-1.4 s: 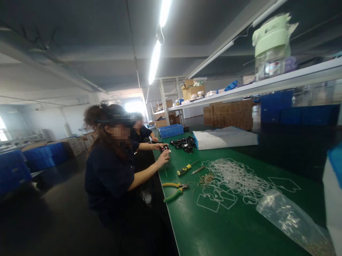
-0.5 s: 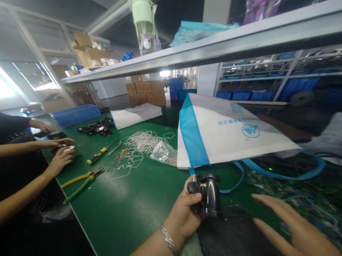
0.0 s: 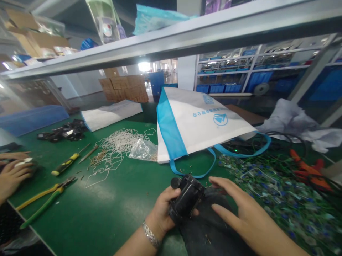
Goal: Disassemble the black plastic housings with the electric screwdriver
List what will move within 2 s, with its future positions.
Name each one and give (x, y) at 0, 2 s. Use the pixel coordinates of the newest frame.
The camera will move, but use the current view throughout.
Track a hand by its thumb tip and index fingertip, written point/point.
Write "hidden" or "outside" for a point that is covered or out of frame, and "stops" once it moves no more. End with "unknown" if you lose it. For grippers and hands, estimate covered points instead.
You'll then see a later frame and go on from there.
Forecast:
black plastic housing: (186, 198) (215, 220)
left hand: (181, 189)/(192, 188) (214, 252)/(216, 207)
right hand: (216, 201)/(209, 180) (290, 207)/(304, 172)

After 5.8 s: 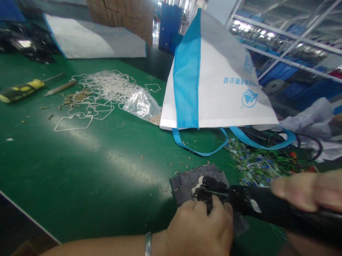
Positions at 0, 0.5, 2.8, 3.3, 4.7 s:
black plastic housing: (211, 191) (227, 198) (222, 173) (218, 184) (217, 182)
white cover with green circuit board: (198, 188) hidden (244, 192) (240, 194) (250, 213)
left hand: (229, 229)/(228, 209) (211, 215)/(227, 200) (240, 187)/(221, 176) (238, 199)/(223, 178) (230, 181)/(228, 171)

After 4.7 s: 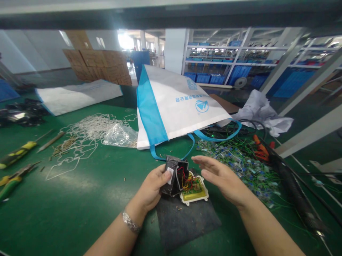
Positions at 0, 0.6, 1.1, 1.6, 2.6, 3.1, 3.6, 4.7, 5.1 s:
black plastic housing: (174, 176) (168, 172) (170, 167) (166, 165) (172, 165) stops
white cover with green circuit board: (194, 190) (190, 185) (189, 184) (192, 184) (189, 174) (197, 162) (195, 164) (197, 161) (196, 160)
thin white rubber gasket: (179, 183) (194, 176) hidden hidden (188, 188) (195, 190) (193, 189) hidden hidden
left hand: (174, 171)/(180, 165) (170, 166)/(173, 162) (167, 169)/(166, 162) (188, 196)/(189, 201) (179, 190)/(174, 194) (186, 198)/(183, 202) (185, 199)/(181, 204) (89, 140)/(77, 136) (164, 164)/(164, 156)
right hand: (200, 171)/(194, 158) (204, 159)/(204, 163) (205, 196)/(204, 208) unknown

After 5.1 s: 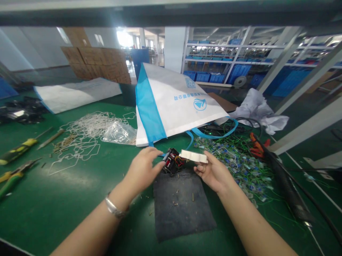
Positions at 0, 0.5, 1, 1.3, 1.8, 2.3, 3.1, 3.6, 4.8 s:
black plastic housing: (172, 162) (173, 158) (174, 154) (174, 156) (172, 159) (170, 163) stops
white cover with green circuit board: (193, 156) (193, 153) (193, 152) (191, 153) (190, 156) (187, 157) (187, 158) (189, 161) (179, 188)
black electric screwdriver: (286, 185) (286, 185) (286, 185) (286, 185) (286, 185) (286, 185) (286, 185) (286, 185) (316, 153)
left hand: (161, 159)/(162, 153) (182, 156)/(182, 158) (181, 159)/(181, 162) (180, 160)/(179, 162) (179, 158)/(182, 153) (180, 148)/(182, 147) (181, 149)/(182, 151) (188, 173)/(186, 175) (180, 186)/(178, 178)
right hand: (203, 152)/(200, 154) (204, 152)/(200, 152) (204, 153)/(200, 152) (201, 154)/(196, 151) (199, 156)/(195, 152) (192, 159)/(193, 164) (193, 161)/(193, 168) (195, 161)/(196, 171) (289, 158)/(306, 159)

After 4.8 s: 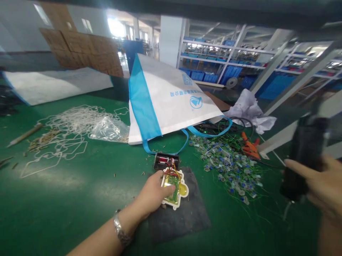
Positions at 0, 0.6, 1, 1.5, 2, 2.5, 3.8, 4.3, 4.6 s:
black electric screwdriver: (306, 153) (225, 158) (216, 159) (211, 160) (214, 160) (214, 160) (221, 161) (223, 164) (224, 166)
right hand: (280, 157)/(295, 158) (212, 154)/(233, 135) (209, 151)/(222, 136) (205, 154)/(218, 146) (204, 154)/(217, 144) (201, 155)/(216, 147) (206, 158)/(220, 147) (206, 160)/(223, 148) (204, 161)/(222, 151)

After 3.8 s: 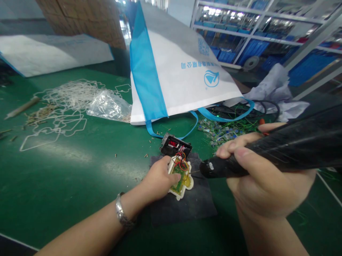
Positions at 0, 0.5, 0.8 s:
black electric screwdriver: (278, 149) (284, 154) (289, 157)
right hand: (236, 143)/(263, 129) (237, 145)/(271, 129) (233, 147)/(268, 134)

